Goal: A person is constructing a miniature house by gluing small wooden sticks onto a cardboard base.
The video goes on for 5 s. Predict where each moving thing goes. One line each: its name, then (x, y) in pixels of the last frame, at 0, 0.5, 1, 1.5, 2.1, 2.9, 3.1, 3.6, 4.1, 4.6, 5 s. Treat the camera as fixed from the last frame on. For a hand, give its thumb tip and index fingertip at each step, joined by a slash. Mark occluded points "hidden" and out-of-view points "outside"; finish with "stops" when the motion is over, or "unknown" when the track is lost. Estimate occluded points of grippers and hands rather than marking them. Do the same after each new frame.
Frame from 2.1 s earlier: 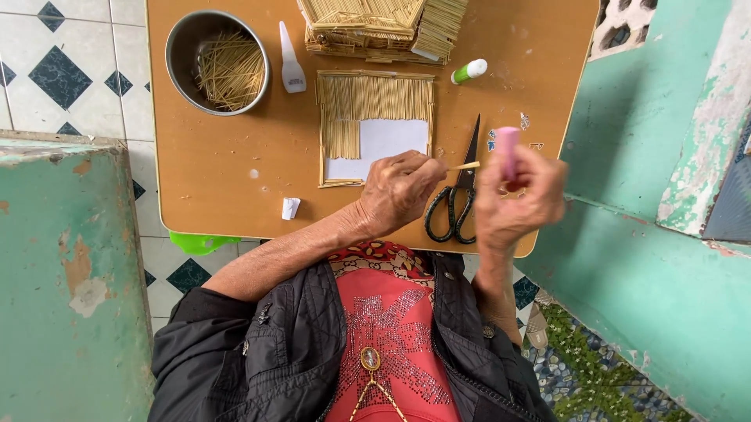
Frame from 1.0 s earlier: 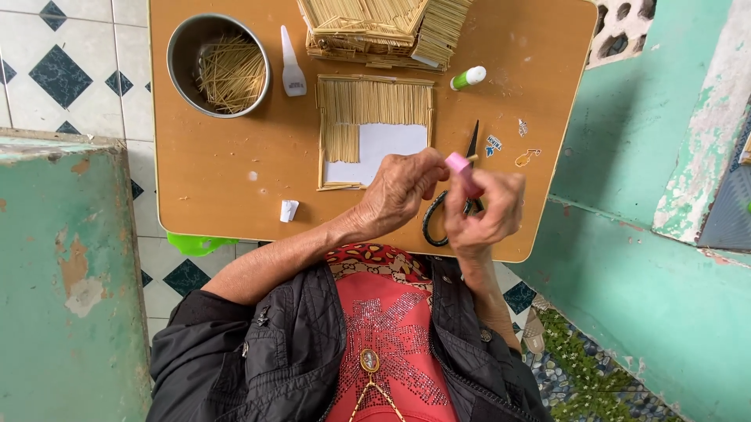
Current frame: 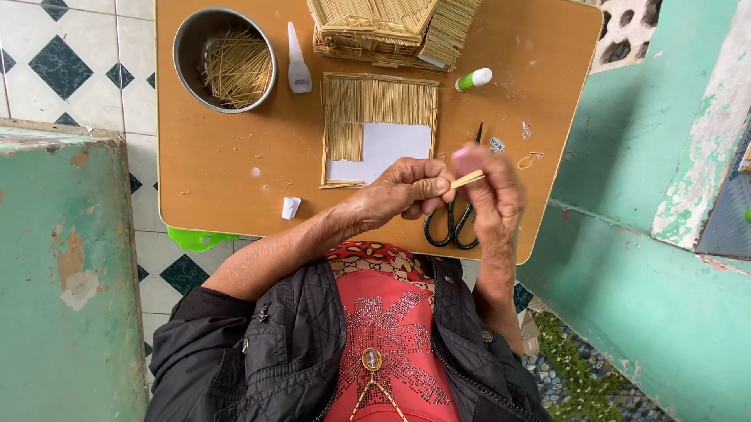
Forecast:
pink sanding block: (467, 158) (465, 164) (500, 157) (499, 171) (512, 143) (470, 165) (498, 142) (492, 139) (463, 142) (474, 157) (474, 160)
small bundle of wooden sticks: (464, 181) (458, 176) (451, 163) (458, 163) (447, 160) (443, 154) (448, 168) (446, 156) (458, 163) (455, 165) (452, 167)
left hand: (446, 181)/(450, 196) (448, 181)/(448, 196) (439, 171)/(445, 175) (440, 174)/(448, 179) (431, 164)/(438, 184) (430, 166)/(434, 183) (435, 175)/(436, 190) (434, 164)/(443, 178) (446, 164)/(450, 178) (463, 180)/(465, 161) (452, 169)/(447, 179)
right hand: (480, 176)/(472, 161) (457, 179)/(450, 178) (493, 166)/(507, 146) (482, 169)/(505, 158) (500, 150)/(519, 139) (462, 172)/(476, 163) (488, 146)/(503, 136) (504, 152)/(506, 131) (453, 164)/(448, 149) (458, 163)/(460, 164) (459, 165)/(468, 168)

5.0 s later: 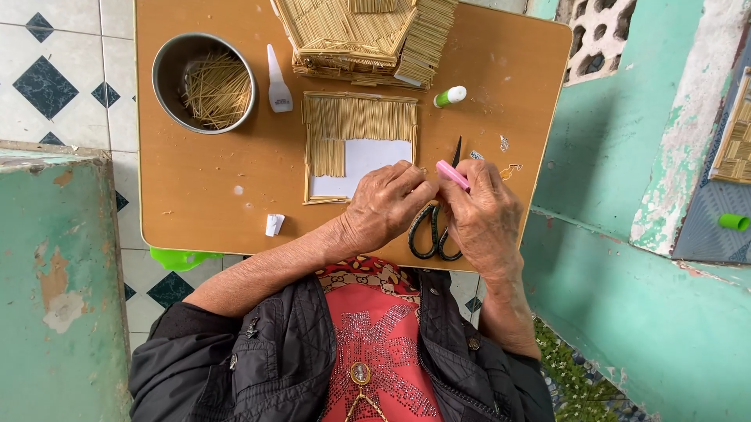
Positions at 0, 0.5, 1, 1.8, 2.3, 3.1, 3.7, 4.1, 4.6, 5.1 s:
pink sanding block: (453, 176) (454, 168) (451, 169) (433, 177) (501, 152) (461, 167) (430, 178) (448, 172) (476, 157) (459, 164)
small bundle of wooden sticks: (431, 183) (428, 185) (428, 187) (449, 167) (433, 172) (430, 168) (440, 201) (451, 184) (431, 171) (419, 162)
left hand: (431, 185)/(427, 195) (420, 178)/(415, 186) (421, 185)/(422, 190) (425, 178)/(432, 190) (417, 176)/(423, 193) (420, 179)/(426, 190) (425, 207)/(426, 222) (433, 196)/(443, 189) (421, 186)/(428, 181) (409, 178)/(420, 185)
right hand: (438, 181)/(447, 184) (430, 177)/(447, 185) (435, 179)/(447, 184) (448, 178)/(448, 180) (488, 161)/(504, 163) (453, 172)/(464, 171) (444, 203)/(431, 190) (444, 183)/(445, 180) (479, 171)/(474, 151) (454, 171)/(463, 164)

